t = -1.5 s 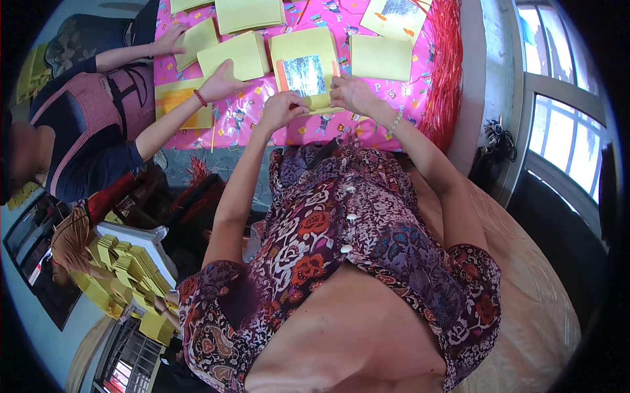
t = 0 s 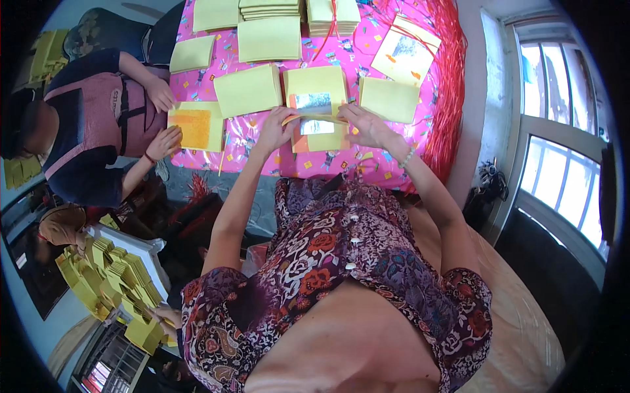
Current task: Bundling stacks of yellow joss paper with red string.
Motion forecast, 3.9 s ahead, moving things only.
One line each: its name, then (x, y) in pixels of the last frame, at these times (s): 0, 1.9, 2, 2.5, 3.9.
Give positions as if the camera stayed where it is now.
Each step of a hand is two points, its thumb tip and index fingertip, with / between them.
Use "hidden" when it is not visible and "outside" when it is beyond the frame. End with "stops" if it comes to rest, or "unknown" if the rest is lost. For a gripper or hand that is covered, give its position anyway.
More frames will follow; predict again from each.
left hand: (295, 122)/(297, 113) (307, 106)/(295, 103) (307, 103)/(295, 99) (307, 101)/(291, 90) (307, 101)/(298, 95)
right hand: (344, 128)/(346, 120) (348, 103)/(355, 100) (346, 101)/(354, 99) stops

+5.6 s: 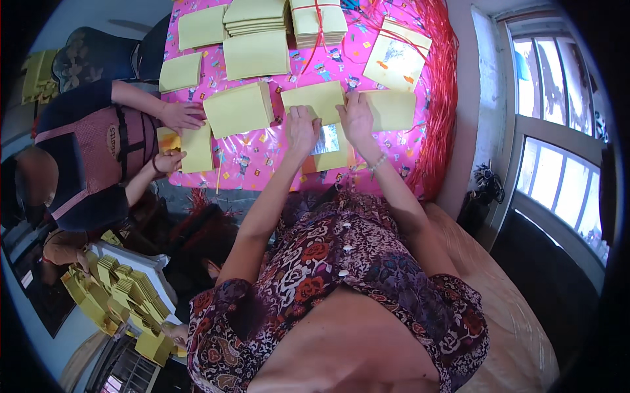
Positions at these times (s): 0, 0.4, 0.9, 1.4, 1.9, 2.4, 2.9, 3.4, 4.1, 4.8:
yellow joss paper with silver foil: (313, 102) (315, 101) (315, 104) (315, 102) (314, 104) (314, 106) (314, 106) (314, 103) (355, 116) (371, 109)
left hand: (318, 121)/(306, 110) (318, 122)/(306, 112) (319, 124)/(307, 113) (318, 123)/(307, 112) (307, 129)/(302, 115) (300, 132)/(300, 118) (296, 132)/(299, 118) (299, 125)/(283, 119) (336, 137)/(332, 123) (350, 121)/(342, 110)
right hand: (337, 105)/(346, 103) (324, 123)/(329, 120) (336, 124)/(339, 121) (327, 122)/(332, 117) (328, 123)/(332, 118) (323, 125)/(333, 118) (323, 125)/(332, 116) (323, 126)/(327, 118) (378, 122)/(385, 114) (388, 116)/(397, 111)

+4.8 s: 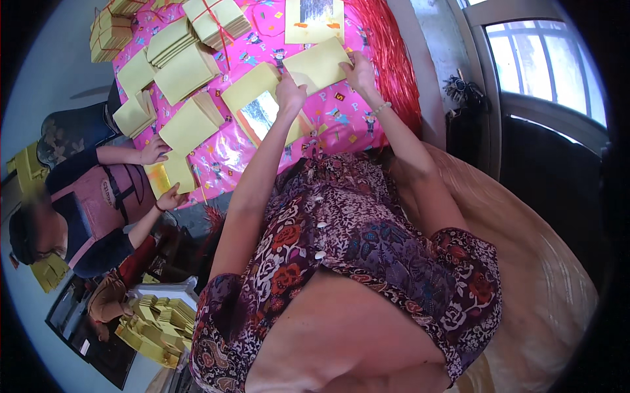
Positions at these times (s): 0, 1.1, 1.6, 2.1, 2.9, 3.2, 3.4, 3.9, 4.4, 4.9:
yellow joss paper with silver foil: (261, 111) (261, 111) (261, 111) (252, 118) (254, 116) (254, 116) (254, 116) (245, 116) (234, 101) (232, 97)
left hand: (304, 86)/(291, 78) (308, 85)/(291, 70) (291, 144)/(281, 131) (289, 145)/(285, 137) (286, 137)/(285, 135) (286, 136)/(285, 136) (286, 136)/(285, 136) (272, 142)/(262, 119) (253, 116)/(250, 111) (253, 110)/(234, 102)
right hand: (341, 65)/(348, 56) (344, 61)/(353, 55) (313, 125)/(306, 110) (315, 129)/(308, 121) (308, 124)/(310, 120) (308, 124)/(310, 119) (306, 123)/(308, 118) (302, 118)/(306, 112) (291, 99)/(295, 89) (288, 87)/(296, 81)

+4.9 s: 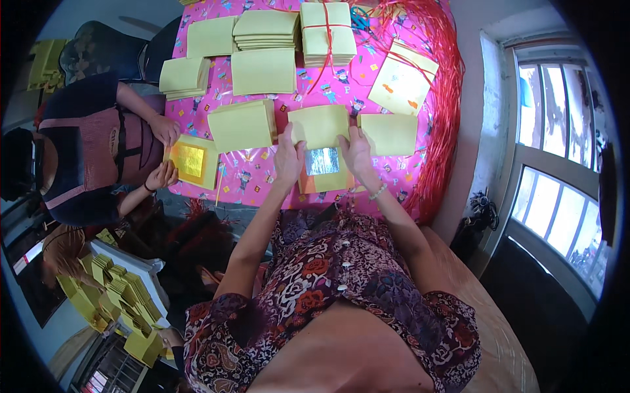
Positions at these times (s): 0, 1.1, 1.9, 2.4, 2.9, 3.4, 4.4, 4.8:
left hand: (303, 141)/(291, 125) (304, 149)/(300, 136) (310, 149)/(312, 138) (322, 144)/(314, 135) (322, 147)/(313, 137) (325, 148)/(314, 136) (303, 151)/(312, 140) (300, 151)/(308, 139)
right hand: (341, 136)/(350, 135) (342, 142)/(350, 136) (339, 137)/(349, 133) (343, 132)/(351, 128) (332, 145)/(336, 142) stops

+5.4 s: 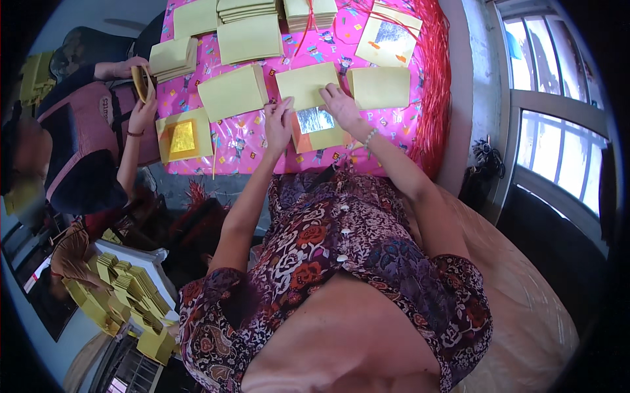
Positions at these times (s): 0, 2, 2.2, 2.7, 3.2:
yellow joss paper with silver foil: (308, 85) (372, 87) (371, 86) (377, 84) (377, 84)
yellow joss paper with silver foil: (315, 120) (315, 120) (315, 120) (315, 120) (308, 109)
left hand: (289, 110)/(287, 99) (342, 101)/(333, 82) (345, 101)/(333, 78) (313, 133)/(312, 121) (312, 150)/(312, 134)
right hand: (321, 107)/(323, 94) (382, 94)/(393, 89) (383, 94)/(394, 89) (373, 104)/(380, 95) (337, 144)/(332, 128)

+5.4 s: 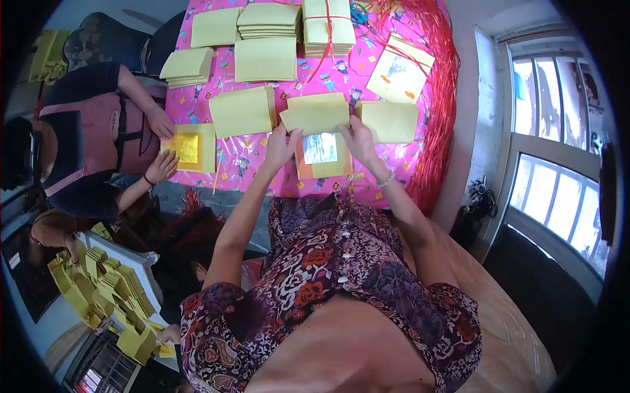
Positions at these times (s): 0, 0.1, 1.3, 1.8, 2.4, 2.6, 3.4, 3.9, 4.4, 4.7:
left hand: (299, 130)/(295, 127) (300, 129)/(293, 126) (305, 133)/(291, 121) (306, 135)/(298, 123) (307, 134)/(299, 122) (307, 133)/(298, 122) (307, 132)/(299, 121) (307, 130)/(304, 121) (317, 132)/(317, 123) (322, 134)/(318, 122)
right hand: (340, 129)/(346, 125) (341, 127)/(349, 126) (342, 131)/(351, 126) (343, 130)/(352, 126) (341, 130)/(353, 127) (342, 130)/(353, 127) (342, 129)/(356, 125) (343, 128)/(355, 124) (339, 126)/(350, 120) (329, 136)/(334, 132)

